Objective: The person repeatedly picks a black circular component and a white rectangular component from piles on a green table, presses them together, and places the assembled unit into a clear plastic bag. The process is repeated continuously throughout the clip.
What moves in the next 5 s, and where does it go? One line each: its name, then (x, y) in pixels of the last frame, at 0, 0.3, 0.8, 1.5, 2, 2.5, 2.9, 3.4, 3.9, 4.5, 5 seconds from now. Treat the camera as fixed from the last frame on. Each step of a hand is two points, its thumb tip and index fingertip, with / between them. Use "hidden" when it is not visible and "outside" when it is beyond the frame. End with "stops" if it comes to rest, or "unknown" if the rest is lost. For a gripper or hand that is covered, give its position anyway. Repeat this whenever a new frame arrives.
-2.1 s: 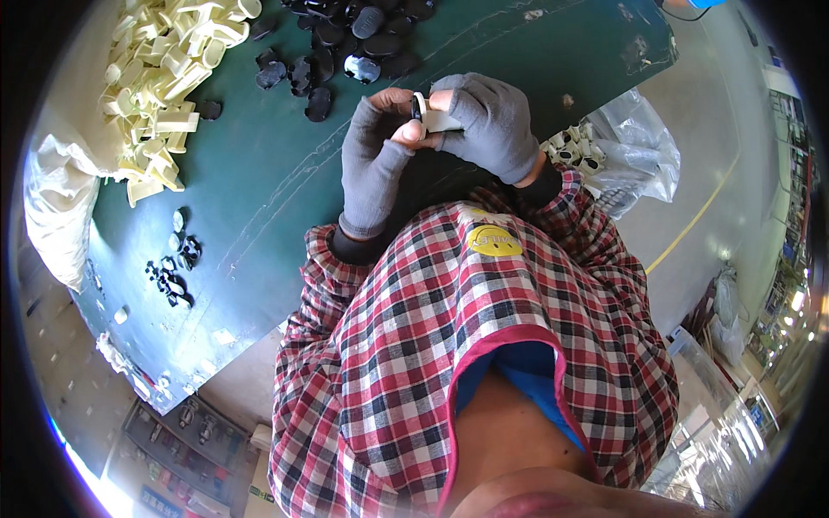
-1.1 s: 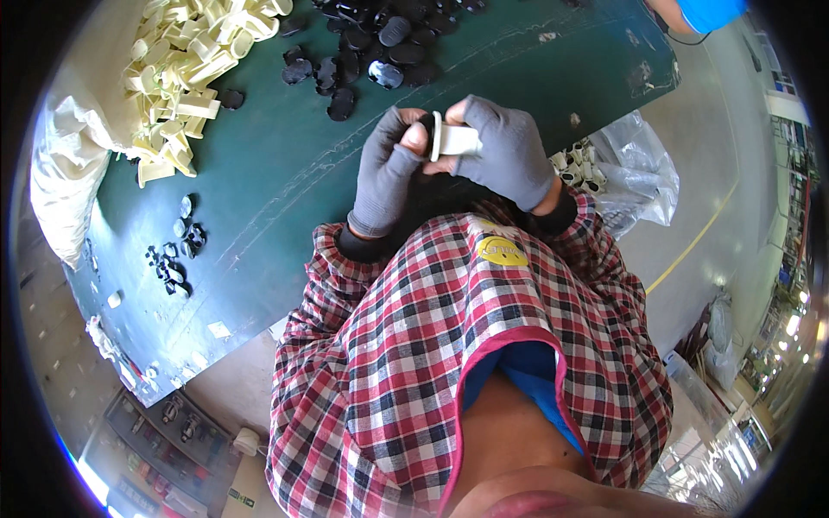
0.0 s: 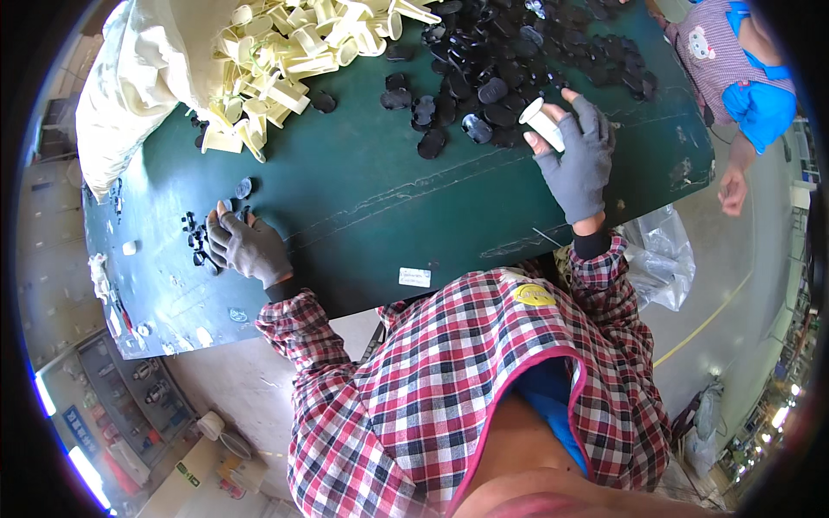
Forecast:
white plastic piece with oval base: (543, 124) (551, 126) (551, 126) (498, 184) (506, 188) (511, 192) (506, 191) (520, 156) (516, 159) (519, 166) (514, 167)
black oval cap: (301, 207) (258, 213) stops
black oval cap: (324, 101) (323, 105) (413, 94) hidden hidden hidden hidden hidden hidden hidden hidden
black oval cap: hidden hidden hidden (566, 80) (571, 97) stops
black oval cap: hidden hidden hidden hidden hidden hidden (552, 149) (534, 174) (526, 179) (522, 185) (523, 187)
left hand: (246, 213)/(237, 200) (336, 133)/(327, 107) (387, 127)/(394, 98) (498, 209)/(494, 174) (506, 213)/(509, 200) (508, 213)/(510, 201) (499, 200)/(496, 193) (512, 183)/(517, 165) (518, 184)/(516, 168) (516, 192)/(515, 178) (516, 194)/(514, 177)
right hand: (530, 139)/(545, 112) (414, 130)/(402, 112) (462, 136)/(467, 116) (512, 192)/(507, 146) (569, 104)/(568, 93) (535, 82)/(537, 72) (560, 153)/(553, 143) (551, 179)/(548, 164) (537, 186)/(545, 176) (536, 188)/(543, 180) (536, 191)/(542, 189)

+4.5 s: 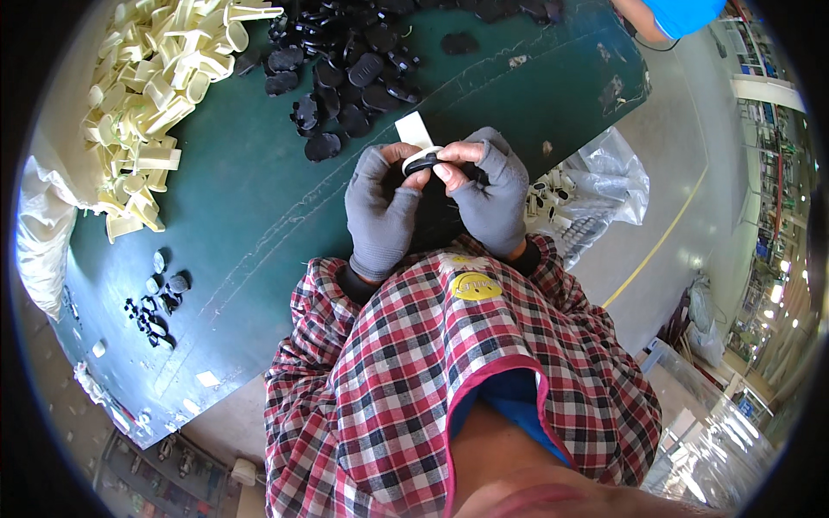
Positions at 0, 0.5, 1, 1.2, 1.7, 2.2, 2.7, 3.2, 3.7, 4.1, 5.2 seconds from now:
white plastic piece with oval base: (417, 139) (413, 140) (410, 147) (408, 143) (428, 141) (411, 132) (412, 144) (419, 149) (420, 143) (532, 171) hidden
black oval cap: (422, 163) (426, 163) (419, 173) (425, 169) (439, 157) (415, 164) (413, 167) (417, 177) hidden hidden hidden
left hand: (419, 172)/(413, 156) (420, 173)/(413, 154) (412, 175)/(403, 163) (408, 173)/(400, 166) (407, 173)/(412, 149) (401, 173)/(401, 155) (406, 173)/(401, 160) (411, 183)/(406, 169) (412, 164)/(408, 156) (426, 179)/(417, 154) (371, 161)/(360, 132)
right hand: (440, 162)/(444, 151) (443, 162)/(450, 158) (427, 163)/(429, 152) (423, 164)/(423, 151) (443, 159)/(447, 143) (427, 166)/(433, 148) (423, 165)/(430, 154) (429, 173)/(437, 164) (436, 158)/(437, 152) (558, 166)/(561, 155) (409, 146)/(408, 134)

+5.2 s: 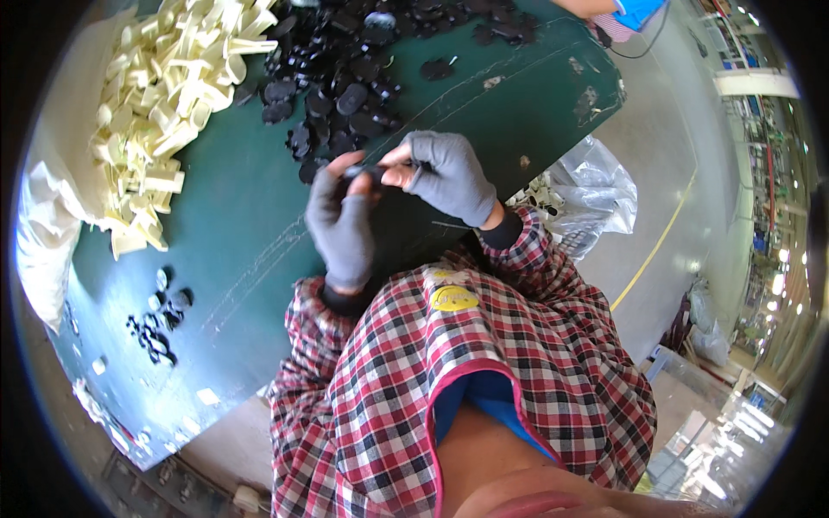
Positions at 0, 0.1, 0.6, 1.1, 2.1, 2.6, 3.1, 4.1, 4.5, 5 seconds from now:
black oval cap: (364, 174) (292, 202) (178, 278) stops
black oval cap: hidden hidden (481, 45) (466, 69) (367, 182) (357, 195) (355, 196) (355, 213) (364, 190) (367, 214)
white plastic piece with oval base: hidden hidden hidden hidden (293, 182) (339, 180) (343, 181) (339, 189) (356, 170) (358, 185)
left hand: (357, 183)/(347, 157) (292, 208)/(283, 188) (285, 216)/(277, 194) (209, 98)/(196, 77) (314, 207)/(302, 191) (352, 213)/(341, 193) (348, 205)/(340, 192) (348, 218)/(340, 205) (346, 210)/(344, 185) (350, 219)/(347, 204)
right hand: (391, 168)/(390, 157) (417, 136)/(420, 125) (468, 50)/(478, 32) (474, 58)/(457, 62) (381, 176)/(371, 164) (374, 189)/(367, 175) (367, 201)/(375, 185) (361, 214)/(342, 188) (374, 197)/(378, 179) (372, 216)/(377, 197)

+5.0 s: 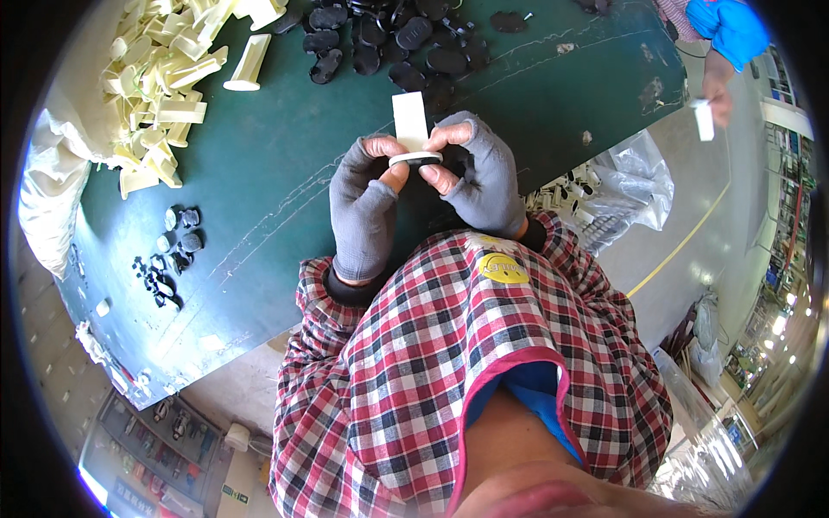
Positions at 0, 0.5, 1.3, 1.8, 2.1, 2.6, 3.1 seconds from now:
white plastic piece with oval base: (249, 63) (249, 63) (249, 63) (280, 60) (348, 117) (417, 125) (418, 122)
black oval cap: (438, 93) (438, 93) (438, 93) (481, 72) (462, 127) (434, 153) (428, 146)
left hand: (398, 166)/(396, 149) (417, 172)/(412, 161) (290, 153)/(284, 134) (275, 85)/(267, 73) (345, 142)/(336, 130) (408, 164)/(404, 137) (419, 157)/(409, 141)
right hand: (422, 166)/(431, 145) (437, 168)/(437, 156) (556, 149)/(561, 136) (486, 82)/(487, 68) (472, 125)/(465, 110) (441, 153)/(455, 137) (436, 148)/(443, 125)

